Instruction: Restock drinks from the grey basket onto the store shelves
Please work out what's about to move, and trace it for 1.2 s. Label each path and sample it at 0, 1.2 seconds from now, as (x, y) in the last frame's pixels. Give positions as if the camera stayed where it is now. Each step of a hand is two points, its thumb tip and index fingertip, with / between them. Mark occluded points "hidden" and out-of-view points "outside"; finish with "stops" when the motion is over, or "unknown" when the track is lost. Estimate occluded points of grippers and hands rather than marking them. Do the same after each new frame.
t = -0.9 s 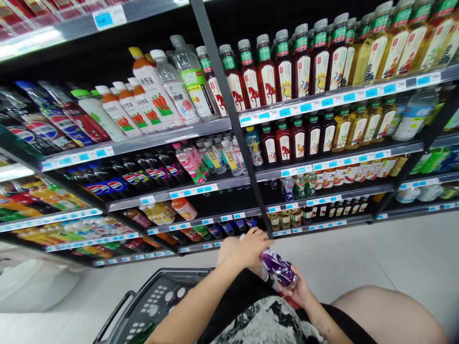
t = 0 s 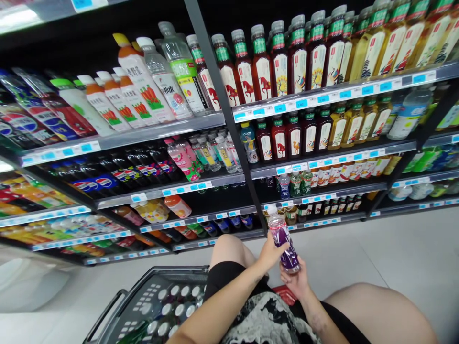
left hand: (288, 244)/(280, 232) (276, 234)/(273, 237)
right hand: (295, 255)/(284, 262) (278, 266)/(287, 247)

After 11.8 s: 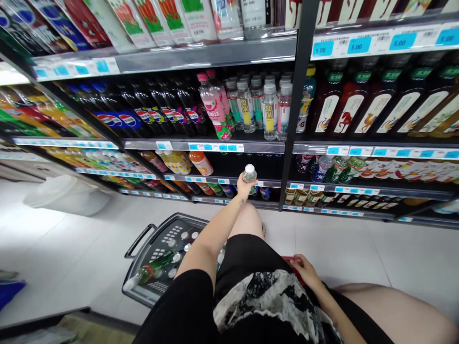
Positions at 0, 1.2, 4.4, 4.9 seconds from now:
green-label drink bottle: (248, 178) (241, 162) (250, 157) (250, 157)
left hand: (258, 182)/(249, 173) (247, 164)/(238, 159) unknown

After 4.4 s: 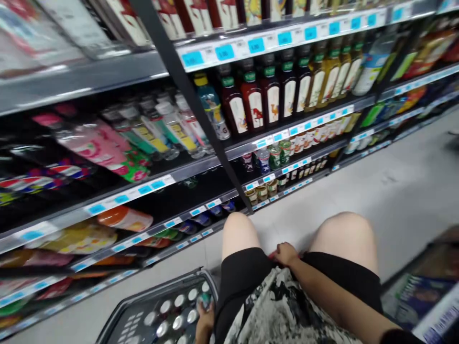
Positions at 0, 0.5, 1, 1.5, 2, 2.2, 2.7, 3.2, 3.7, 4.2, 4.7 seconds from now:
clear bottle with teal label: hidden hidden (187, 298) (230, 235) (264, 236) (262, 239) (257, 246) (252, 241) stops
right hand: (277, 253)/(280, 253) (281, 253)/(280, 253) (283, 245)/(283, 247) (266, 242)/(269, 244) (276, 218)/(271, 224) (273, 222)/(273, 229) (272, 257)/(268, 262) (267, 253)/(259, 262) (265, 256)/(259, 263) (265, 256)/(259, 263) (264, 249)/(258, 262)

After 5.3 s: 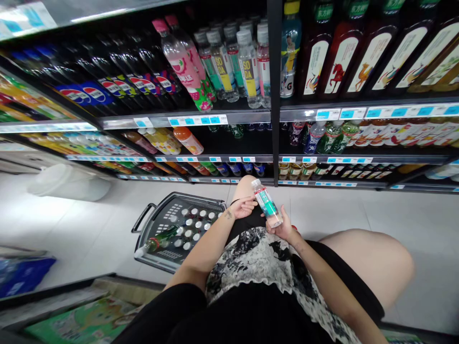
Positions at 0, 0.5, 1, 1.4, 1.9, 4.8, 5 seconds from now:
clear bottle with teal label: (268, 204) (261, 203) (271, 210) (271, 209) (216, 81) (224, 83) (230, 81)
left hand: (254, 198)/(253, 197) (251, 197)/(259, 196) (267, 204)/(270, 206) (273, 201)/(266, 199) (225, 72)/(213, 69) (238, 105)/(228, 104) (236, 102)/(228, 103)
right hand: (283, 203)/(264, 218) (261, 220)/(265, 216) (276, 222)/(274, 215) (276, 229)/(279, 224) (280, 228)/(282, 226) unknown

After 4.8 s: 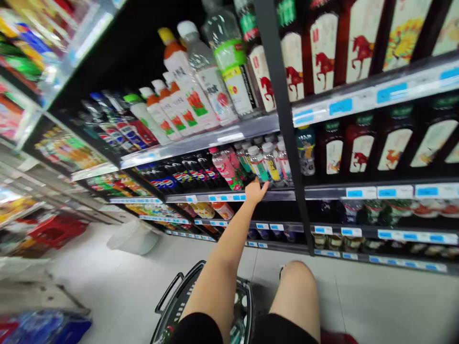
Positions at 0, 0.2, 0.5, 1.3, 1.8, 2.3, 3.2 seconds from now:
left hand: (271, 184)/(263, 182) (269, 184)/(263, 183) (247, 264)/(244, 253) outside outside outside outside

